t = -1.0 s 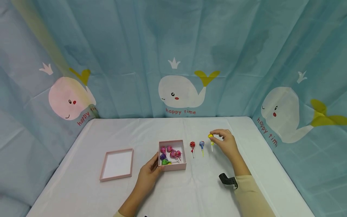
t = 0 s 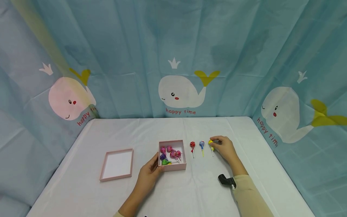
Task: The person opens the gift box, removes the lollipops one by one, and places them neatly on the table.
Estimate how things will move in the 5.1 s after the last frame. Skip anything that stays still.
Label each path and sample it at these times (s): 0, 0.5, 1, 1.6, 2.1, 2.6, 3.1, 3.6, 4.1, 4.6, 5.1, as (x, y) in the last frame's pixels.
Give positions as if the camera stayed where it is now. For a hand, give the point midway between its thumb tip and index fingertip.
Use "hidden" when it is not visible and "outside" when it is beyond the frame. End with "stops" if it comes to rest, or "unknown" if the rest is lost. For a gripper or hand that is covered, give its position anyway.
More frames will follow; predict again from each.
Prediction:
right hand: (208, 142) (208, 142) (208, 139) (192, 135) (177, 139) (165, 149) (161, 156) (160, 162) (159, 164) stops

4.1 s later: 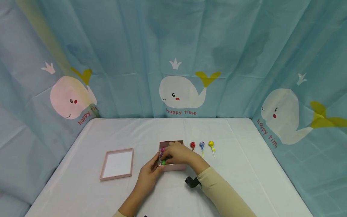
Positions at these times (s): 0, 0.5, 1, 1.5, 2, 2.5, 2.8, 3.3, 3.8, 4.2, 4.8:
green lollipop: (163, 163) (162, 163) (163, 161) (165, 152) (174, 146) (186, 145) (192, 143) (207, 135) (220, 132) (221, 135) (220, 141)
right hand: (159, 164) (158, 165) (158, 163) (160, 154) (169, 147) (182, 146) (187, 144) (203, 135) (217, 132) (219, 134) (217, 140)

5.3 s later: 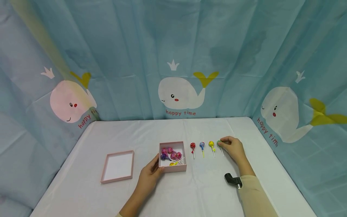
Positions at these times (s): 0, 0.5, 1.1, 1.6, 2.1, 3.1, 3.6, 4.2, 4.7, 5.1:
right hand: (217, 142) (217, 142) (217, 142) (218, 140) (208, 136) (171, 145) (165, 160) (162, 168) (164, 166) (167, 167)

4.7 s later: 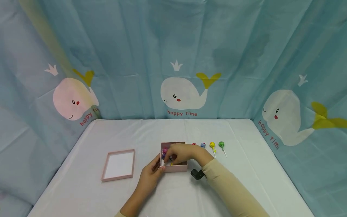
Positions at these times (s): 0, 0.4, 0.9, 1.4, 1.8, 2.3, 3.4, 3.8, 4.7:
golden-yellow lollipop: (172, 164) (172, 164) (168, 160) (170, 152) (183, 148) (194, 141) (232, 133) (232, 137) (231, 142)
right hand: (165, 166) (167, 167) (163, 162) (166, 152) (179, 148) (190, 141) (229, 132) (230, 136) (229, 142)

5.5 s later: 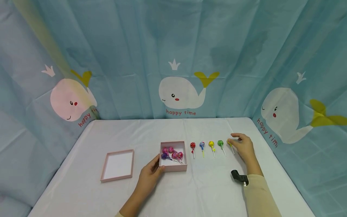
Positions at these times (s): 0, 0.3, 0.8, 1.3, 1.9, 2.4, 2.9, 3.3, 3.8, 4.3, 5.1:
purple lollipop: (164, 156) (164, 156) (164, 156) (164, 156) (164, 156) (164, 156) (164, 156) (164, 157) (163, 160) (163, 157) (175, 146)
right hand: (228, 138) (225, 134) (209, 131) (189, 134) (173, 140) (165, 148) (160, 155) (160, 158) (159, 161) (158, 159) (171, 148)

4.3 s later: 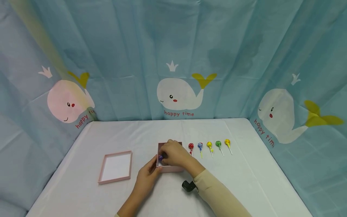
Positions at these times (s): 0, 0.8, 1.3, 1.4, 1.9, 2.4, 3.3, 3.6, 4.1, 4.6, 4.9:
purple lollipop: (161, 159) (173, 147) (187, 152) (189, 154) (194, 159) (194, 162) (194, 163) (194, 163) (194, 163) hidden hidden
right hand: (157, 160) (169, 149) (183, 154) (185, 156) (190, 162) (190, 164) (190, 158) (185, 150) (170, 147) (167, 156) (167, 158)

